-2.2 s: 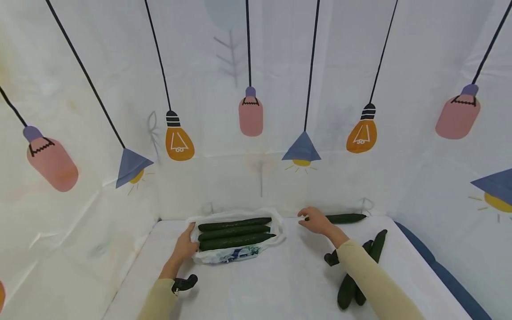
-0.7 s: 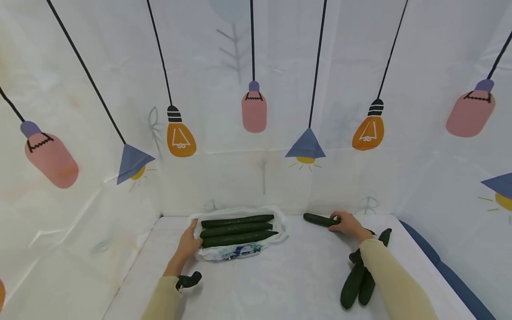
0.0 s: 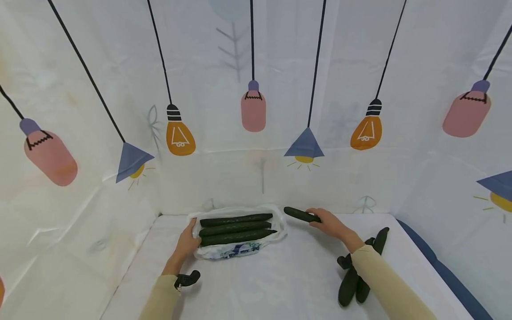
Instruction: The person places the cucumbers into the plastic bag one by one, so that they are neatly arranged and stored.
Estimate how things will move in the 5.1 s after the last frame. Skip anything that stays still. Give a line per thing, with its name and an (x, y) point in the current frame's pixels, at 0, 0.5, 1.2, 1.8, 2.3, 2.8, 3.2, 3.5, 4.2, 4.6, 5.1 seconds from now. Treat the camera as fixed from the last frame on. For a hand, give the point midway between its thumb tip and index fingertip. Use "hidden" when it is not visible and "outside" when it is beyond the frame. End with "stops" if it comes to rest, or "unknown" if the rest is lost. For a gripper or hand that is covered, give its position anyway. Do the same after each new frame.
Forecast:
dark green cucumber: (319, 220) (303, 216) (262, 215) (244, 217) (236, 220) stops
right hand: (310, 220) (294, 218) (253, 219) (233, 221) (225, 224) (225, 226) (224, 227) (224, 225) (230, 222) (235, 220) (245, 224)

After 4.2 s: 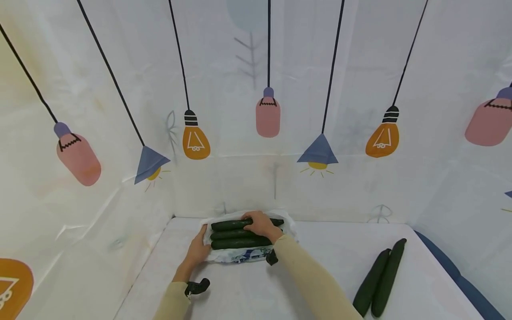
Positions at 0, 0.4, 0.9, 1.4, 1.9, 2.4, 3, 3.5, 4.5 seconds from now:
long pointed dark green cucumber: (388, 276) (388, 276) (388, 276) (388, 276) (388, 276) (388, 276) (389, 277) (387, 273) (374, 255)
right hand: (242, 226) (247, 224) (257, 229) (285, 246) (319, 269) (366, 280) (388, 301) (378, 294) (352, 237)

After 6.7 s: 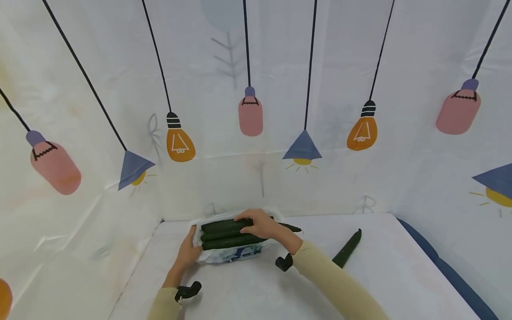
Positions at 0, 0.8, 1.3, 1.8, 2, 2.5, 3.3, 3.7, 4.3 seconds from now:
long pointed dark green cucumber: (256, 227) (241, 225) (241, 229) stops
right hand: (237, 229) (225, 229) (225, 231) (224, 235) (224, 235) (224, 238) (230, 235) (244, 231) (269, 238)

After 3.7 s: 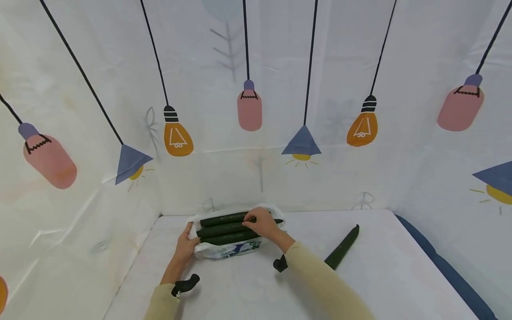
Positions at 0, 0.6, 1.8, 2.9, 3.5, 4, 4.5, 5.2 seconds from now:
tapered dark green cucumber: (338, 252) (338, 252) (338, 252) (340, 256) (327, 256) (312, 245) (291, 231) (258, 222)
right hand: (243, 226) (267, 234) (327, 242) (343, 260) (322, 260) (304, 252) (281, 237) (250, 224)

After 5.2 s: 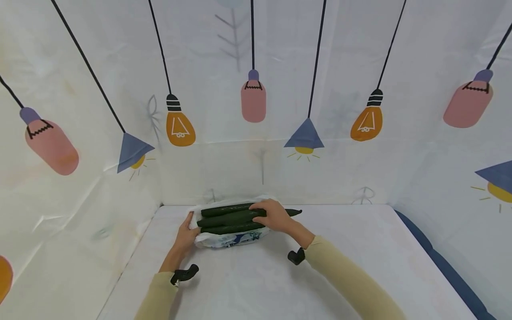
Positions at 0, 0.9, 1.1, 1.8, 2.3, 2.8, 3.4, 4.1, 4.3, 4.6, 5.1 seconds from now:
tapered dark green cucumber: (259, 215) (237, 210) stops
right hand: (251, 217) (226, 212) (224, 213) (223, 213) (223, 214) (223, 214) (224, 214) (224, 214) (225, 214) (227, 216) (248, 216)

